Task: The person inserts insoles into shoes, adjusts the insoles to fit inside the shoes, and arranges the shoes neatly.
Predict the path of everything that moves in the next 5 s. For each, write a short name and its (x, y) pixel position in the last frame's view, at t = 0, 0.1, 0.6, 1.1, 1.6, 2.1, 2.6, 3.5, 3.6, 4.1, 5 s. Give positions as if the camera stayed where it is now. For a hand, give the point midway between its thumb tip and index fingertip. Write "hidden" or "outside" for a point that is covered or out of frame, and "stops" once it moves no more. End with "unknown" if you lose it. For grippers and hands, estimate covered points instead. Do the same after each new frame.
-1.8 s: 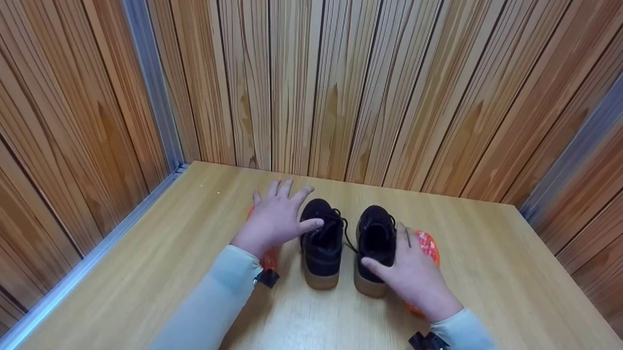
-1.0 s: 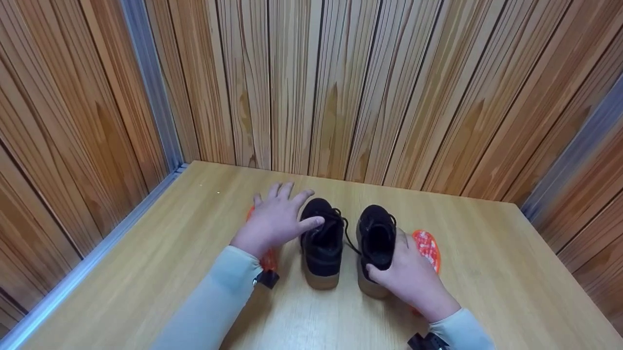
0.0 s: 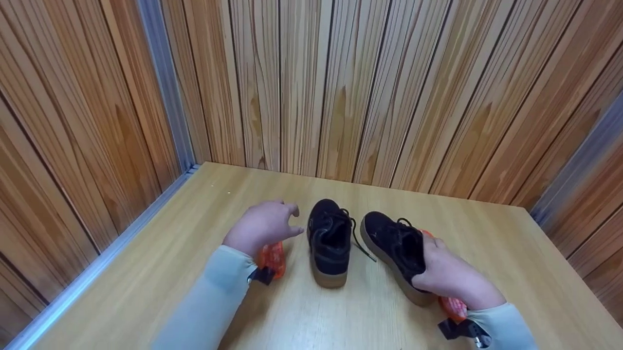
black lace-up shoe with gum sole: (397, 253) (395, 253) (393, 250) (393, 250) (394, 242) (392, 238) (389, 233) (358, 252) (355, 262) (340, 290) (334, 297)
left hand: (304, 225) (304, 224) (307, 224) (306, 225) (304, 227) (302, 230) (302, 232) (292, 225) stops
right hand: (421, 256) (415, 249) (410, 249) (408, 248) (411, 240) (410, 237) (410, 235) (385, 255) (380, 265) (365, 288) (355, 296)

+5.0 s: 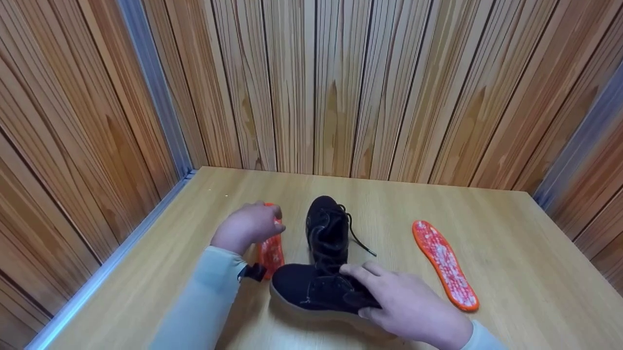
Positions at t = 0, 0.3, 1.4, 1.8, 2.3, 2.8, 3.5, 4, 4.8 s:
black lace-up shoe with gum sole: (333, 293) (332, 293) (339, 286) (339, 285) (340, 284) stops
left hand: (286, 225) (287, 225) (293, 227) (296, 228) (307, 235) (315, 240) (331, 283) stops

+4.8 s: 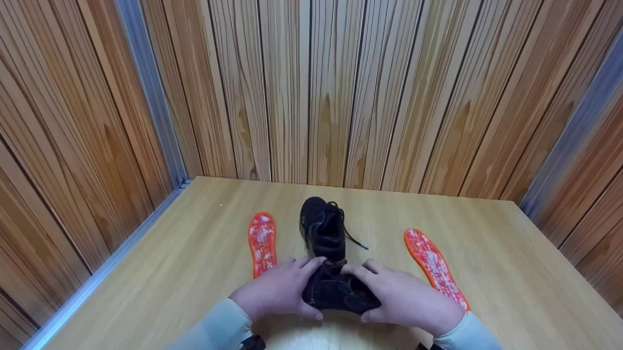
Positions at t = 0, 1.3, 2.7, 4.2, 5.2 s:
orange patterned insole: (435, 267) (435, 267) (435, 267) (435, 267) (424, 257)
right hand: (355, 296) (359, 280) (399, 242) (421, 243) (426, 260)

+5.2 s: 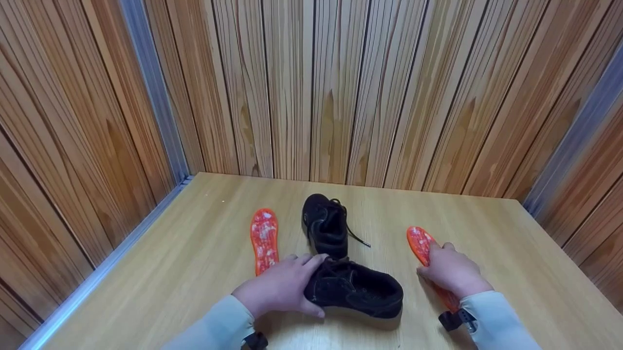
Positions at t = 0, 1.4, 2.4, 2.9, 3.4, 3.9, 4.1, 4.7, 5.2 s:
orange patterned insole: (428, 256) (419, 258) (417, 266) (420, 266) (425, 266) (425, 266) (424, 267) (424, 269) (427, 259)
left hand: (331, 285) (331, 285) (332, 285) (331, 284) (350, 282) (354, 289) (350, 288) (348, 283) (350, 282)

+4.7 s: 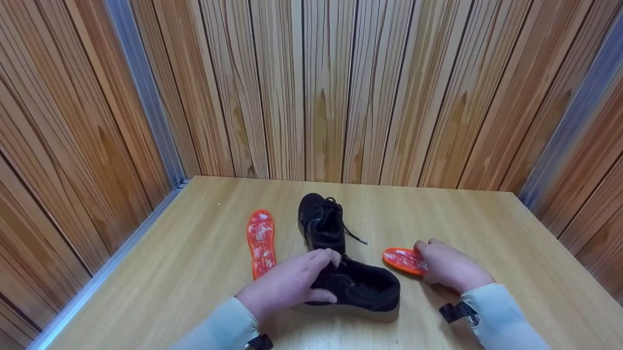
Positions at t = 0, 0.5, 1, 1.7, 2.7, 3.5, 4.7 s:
orange patterned insole: (417, 264) (420, 255) (416, 256) (430, 268) (415, 274) (407, 276) (403, 270)
right hand: (425, 264) (424, 258) (414, 259) (403, 269) (385, 277) (379, 275) (398, 273)

